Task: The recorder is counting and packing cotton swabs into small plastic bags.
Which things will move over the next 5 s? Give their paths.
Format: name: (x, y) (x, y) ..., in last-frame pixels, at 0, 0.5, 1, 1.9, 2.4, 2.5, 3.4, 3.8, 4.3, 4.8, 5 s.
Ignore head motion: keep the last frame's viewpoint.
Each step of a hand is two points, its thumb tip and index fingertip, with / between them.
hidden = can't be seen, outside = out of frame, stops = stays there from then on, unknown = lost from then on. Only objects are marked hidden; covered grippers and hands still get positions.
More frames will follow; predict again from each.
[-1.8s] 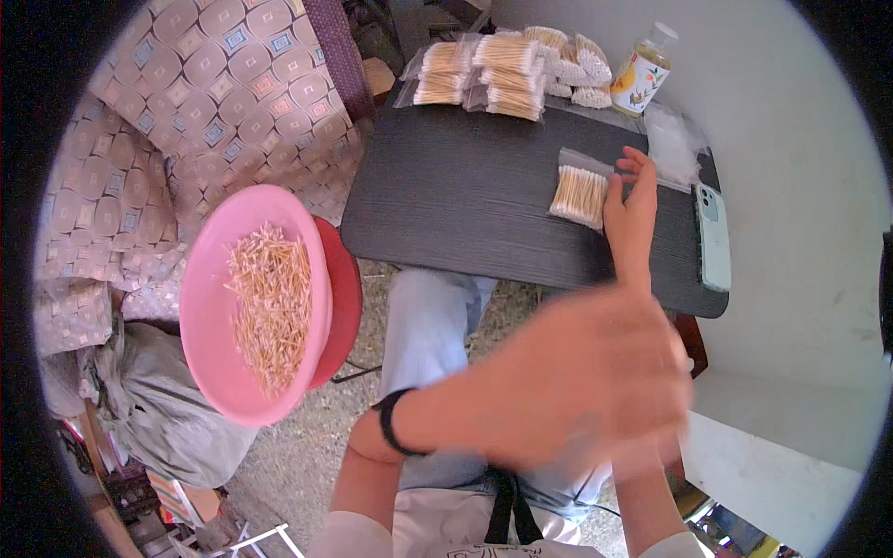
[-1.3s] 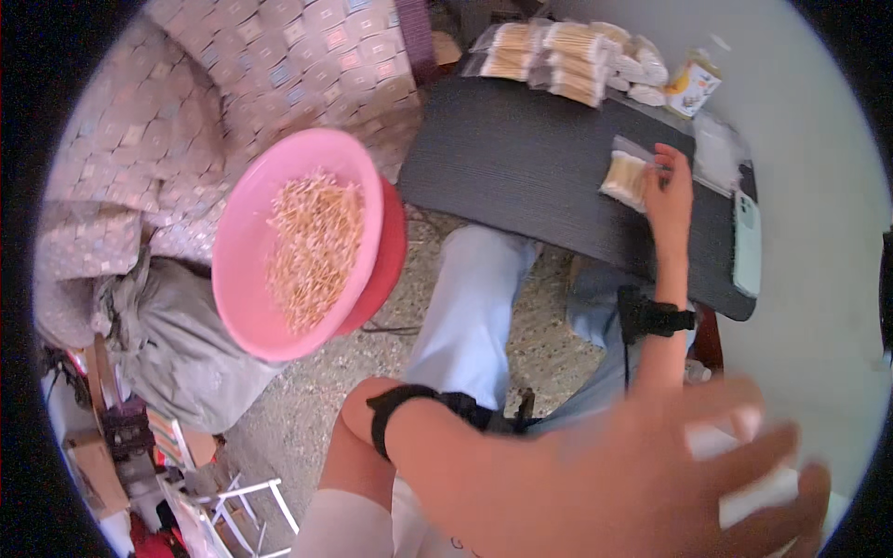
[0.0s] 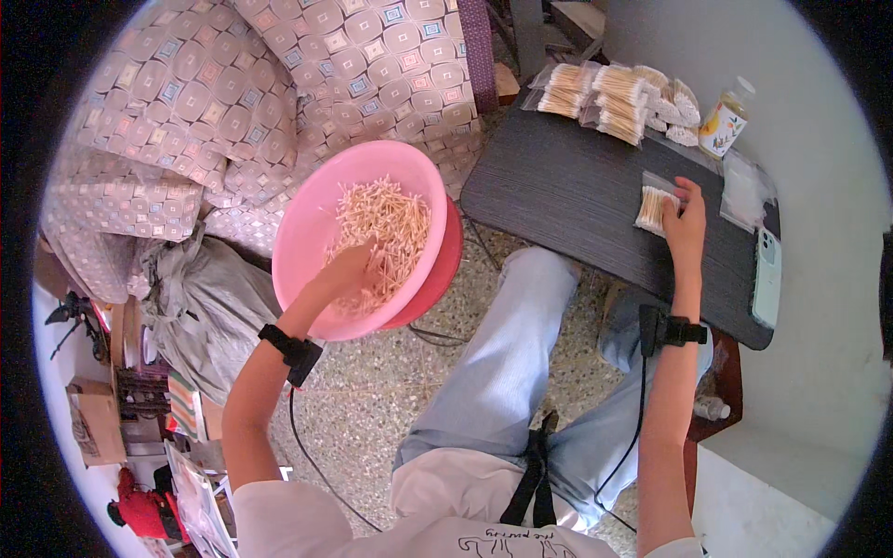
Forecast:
loose handful of cotton swabs: hidden hidden (358, 238) (314, 194) (317, 191) (315, 192) (315, 205) (349, 127) (592, 160) (600, 171) (599, 168)
left hand: (375, 281)/(377, 243) (360, 240)/(353, 200) (384, 253)/(371, 217) (320, 197)/(315, 192) (323, 196)/(318, 189) (321, 196)/(317, 187) (325, 213)/(316, 199) (360, 134)/(353, 122) (600, 144)/(594, 127) (604, 156)/(576, 116) (619, 201)/(601, 136)

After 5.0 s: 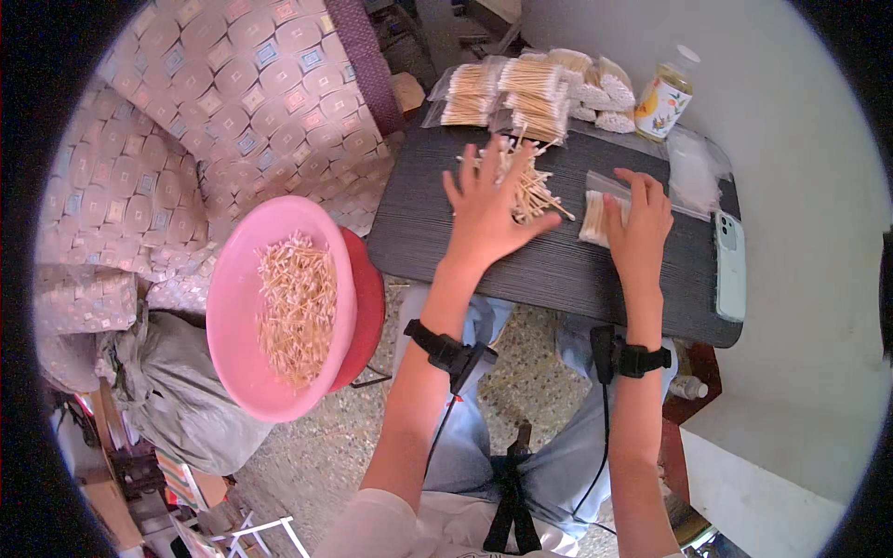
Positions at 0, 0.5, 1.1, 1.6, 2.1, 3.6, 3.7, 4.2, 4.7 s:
small zip bag of cotton swabs: (600, 212) (600, 212) (600, 212) (600, 212) (600, 212) (600, 212) (600, 212) (605, 206) (647, 212)
loose handful of cotton swabs: (522, 181) (526, 160) (527, 162) (533, 164) (531, 167) (538, 173) (536, 173) (529, 171) (538, 172)
left hand: (551, 214)/(518, 144) (520, 188)/(502, 129) (521, 178)/(525, 146) (537, 184)/(520, 147) (511, 163)/(498, 134) (539, 175)/(544, 143) (527, 179)/(535, 147) (560, 222)/(568, 194) (549, 209)/(546, 164)
right hand: (609, 199)/(624, 173) (552, 205)/(557, 173) (533, 202)/(541, 158) (540, 198)/(555, 157) (549, 194)/(551, 171) (551, 201)/(566, 165) (548, 210)/(568, 165) (616, 218)/(611, 203) (563, 220)/(582, 190)

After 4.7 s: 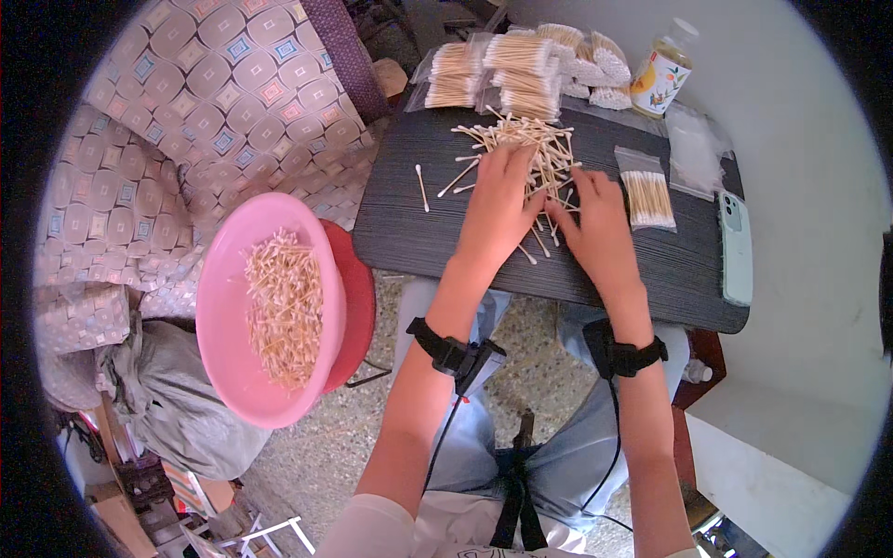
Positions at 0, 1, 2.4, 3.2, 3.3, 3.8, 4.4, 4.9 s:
loose handful of cotton swabs: (527, 153) (527, 146) (497, 148) stops
small aligned bundle of cotton swabs: hidden (586, 154) (563, 173) (534, 149) (518, 148) (580, 174) (487, 137) (501, 140)
left hand: (540, 192)/(536, 144) (529, 168)/(532, 132) (548, 139)/(582, 167) (546, 140)/(573, 169) (534, 131)/(566, 165) (587, 174)/(597, 160) (497, 127)/(517, 143) (513, 131)/(525, 144)
right hand: (556, 203)/(575, 171) (590, 172)/(597, 179) (554, 176)/(551, 193) (552, 187)/(563, 133) (556, 174)/(568, 125) (614, 158)/(564, 153) (548, 202)/(594, 174) (527, 227)/(557, 180)

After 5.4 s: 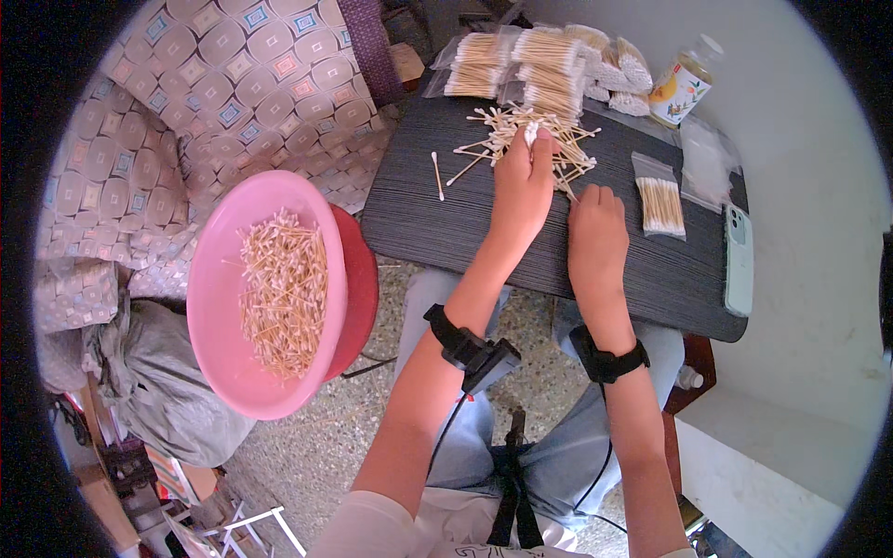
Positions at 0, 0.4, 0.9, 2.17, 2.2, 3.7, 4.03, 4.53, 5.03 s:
small zip bag of cotton swabs: (659, 198) (659, 198) (659, 198) (659, 198) (659, 198) (659, 198) (659, 198) (645, 202) (628, 219)
small aligned bundle of cotton swabs: (532, 138) (534, 140) (574, 158) (605, 185) (606, 185) (585, 196) (683, 174) (695, 200) (679, 198)
left hand: (545, 131)/(549, 149) (556, 130)/(550, 145) (587, 148)/(583, 169) (597, 199)/(603, 170) (596, 199)/(601, 170) (577, 144)/(584, 167) (621, 183)/(617, 161) (656, 255)/(660, 221) (626, 228)/(630, 211)
right hand: (578, 212)/(583, 207) (606, 192)/(609, 193) (573, 184)/(610, 142) (616, 172)/(574, 152) (615, 173)/(574, 153) (597, 191)/(591, 190) (695, 192)/(685, 195) (711, 208)/(696, 219) (698, 205)/(687, 212)

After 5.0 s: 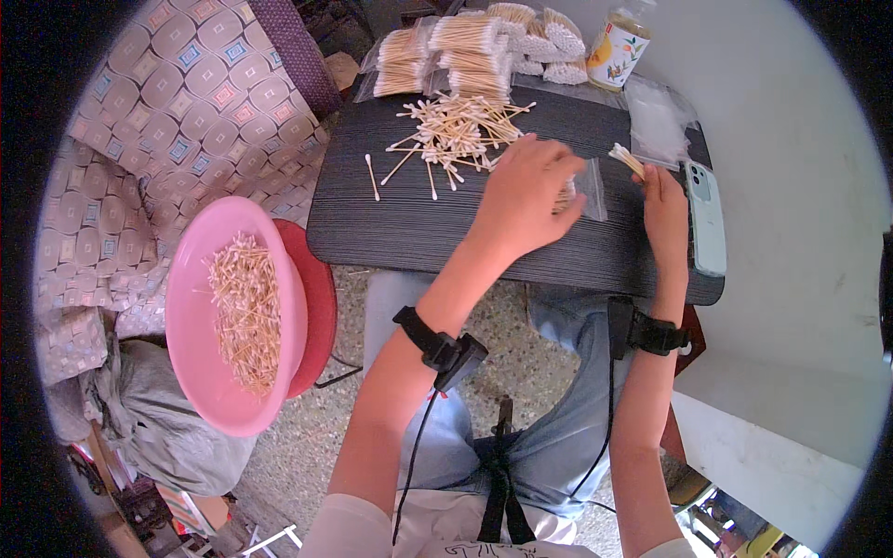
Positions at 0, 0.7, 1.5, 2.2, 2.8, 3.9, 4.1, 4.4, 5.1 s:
small aligned bundle of cotton swabs: (629, 160) (621, 168) (599, 194) (597, 188) hidden (605, 191) (604, 193) (596, 194) hidden
left hand: (572, 199)/(573, 180) (589, 192)/(582, 186) (587, 179)/(582, 159) (584, 174)/(576, 169) (596, 188)/(593, 168) (577, 204)/(566, 151) (565, 186)/(560, 141) (568, 183)/(571, 162) (582, 177)/(581, 169)
right hand: (651, 164)/(641, 174) (639, 172)/(628, 188) (615, 189)/(613, 206) (611, 184)/(606, 196) (610, 186)/(613, 193) (624, 186)/(622, 202) (622, 187)/(618, 204) (611, 188)/(611, 202) (593, 183)/(594, 180)

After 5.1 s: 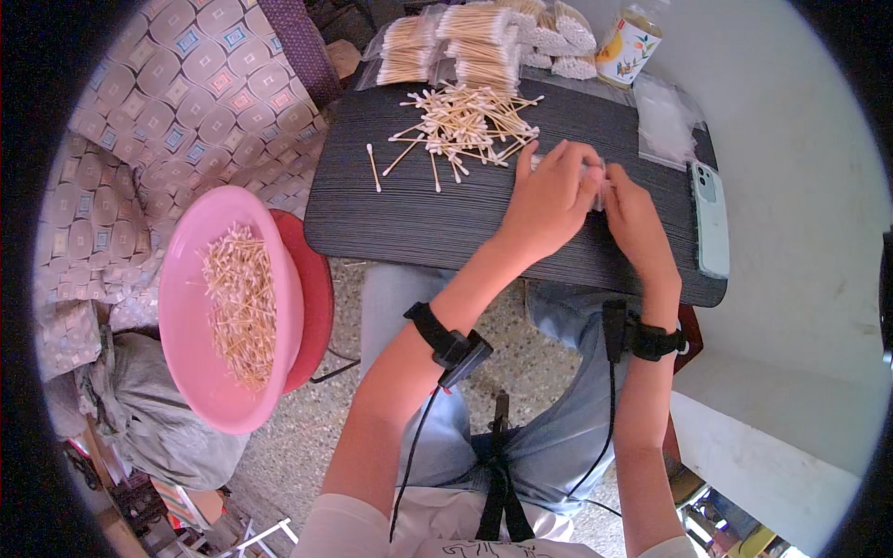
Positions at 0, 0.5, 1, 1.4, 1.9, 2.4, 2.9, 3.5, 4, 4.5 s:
left hand: (590, 174)/(589, 165) (571, 170)/(580, 157) (569, 173)/(577, 155) (587, 183)/(565, 148) (600, 183)/(595, 164) (584, 174)/(587, 166) (589, 185)/(585, 160) (565, 148)/(568, 139) (563, 144)/(563, 138) (569, 152)/(566, 141)
right hand: (601, 180)/(601, 178) (605, 185)/(604, 175) (607, 182)/(599, 168) (611, 178)/(613, 149) (606, 170)/(599, 146) (594, 169)/(590, 154) (599, 171)/(594, 153) (609, 162)/(608, 151) (618, 152)/(611, 143) (596, 156)/(594, 146)

